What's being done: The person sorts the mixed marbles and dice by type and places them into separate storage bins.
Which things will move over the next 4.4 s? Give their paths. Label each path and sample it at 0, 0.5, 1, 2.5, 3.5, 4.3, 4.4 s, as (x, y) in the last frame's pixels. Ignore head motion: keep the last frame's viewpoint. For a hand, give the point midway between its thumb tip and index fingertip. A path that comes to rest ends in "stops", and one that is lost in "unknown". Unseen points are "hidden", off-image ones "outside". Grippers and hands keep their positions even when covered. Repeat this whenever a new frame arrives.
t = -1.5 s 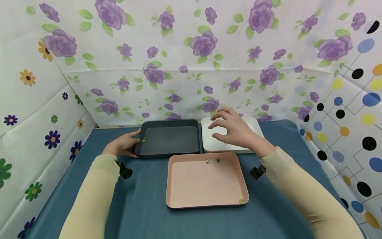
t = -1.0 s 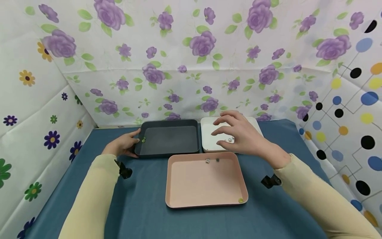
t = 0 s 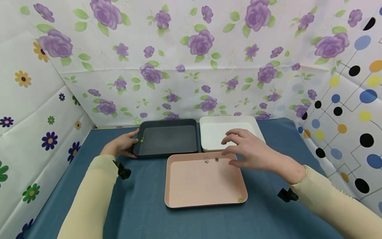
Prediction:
yellow glass marble: (240, 200) (240, 200) (240, 200) hidden hidden (224, 145) (224, 144)
right hand: (223, 159) (224, 172) (227, 183) (232, 188) (227, 170) (223, 146) (223, 145)

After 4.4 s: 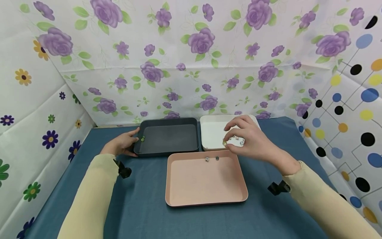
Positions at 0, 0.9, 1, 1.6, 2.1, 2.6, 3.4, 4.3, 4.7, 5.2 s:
yellow glass marble: (224, 143) (215, 124) (214, 123) (205, 117) (199, 115) (195, 117) (189, 130) (187, 138) (193, 140) (193, 140)
right hand: (223, 144) (214, 126) (213, 125) (205, 118) (198, 116) (194, 118) (187, 131) (186, 134) (188, 130) (192, 124)

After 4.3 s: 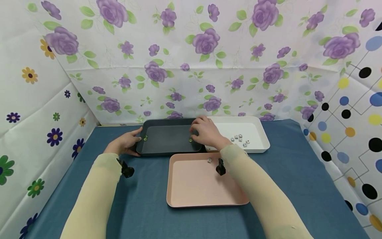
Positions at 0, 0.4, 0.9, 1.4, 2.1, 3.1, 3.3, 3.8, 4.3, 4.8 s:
right hand: (189, 134) (191, 130) (195, 125) (198, 124) (207, 128) (214, 143) (215, 147) (217, 155) stops

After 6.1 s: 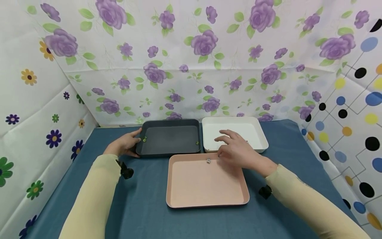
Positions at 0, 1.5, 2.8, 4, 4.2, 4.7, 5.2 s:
blue glass marble: (218, 157) (218, 130) (209, 118) (203, 114) (202, 114) (200, 116) (197, 126)
right hand: (217, 156) (217, 131) (208, 118) (202, 114) (200, 114) (198, 118) (195, 125)

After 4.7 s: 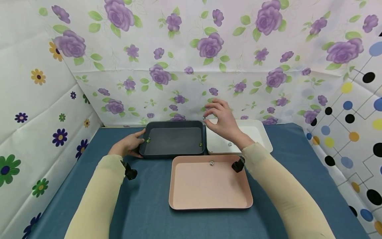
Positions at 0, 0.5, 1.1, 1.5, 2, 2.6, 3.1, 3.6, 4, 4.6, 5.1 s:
blue glass marble: (204, 118) (201, 127) (200, 141) (199, 144) hidden hidden hidden hidden hidden hidden hidden
right hand: (203, 119) (199, 127) (198, 141) (197, 143) (197, 141) (199, 137) (199, 138) (206, 141) (209, 144) (210, 153) (209, 158)

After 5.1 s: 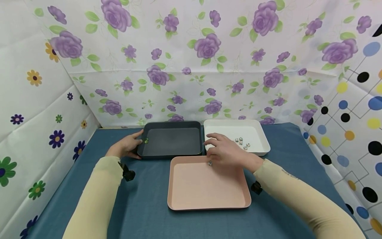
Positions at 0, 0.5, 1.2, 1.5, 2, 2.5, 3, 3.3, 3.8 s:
white die: (210, 163) (210, 163) (211, 164) (211, 165) (210, 164) (209, 155) (209, 151) (209, 149) (208, 141)
right hand: (207, 158) (208, 161) (207, 162) (208, 163) (208, 162) (208, 155) (208, 150) (208, 148) (208, 140)

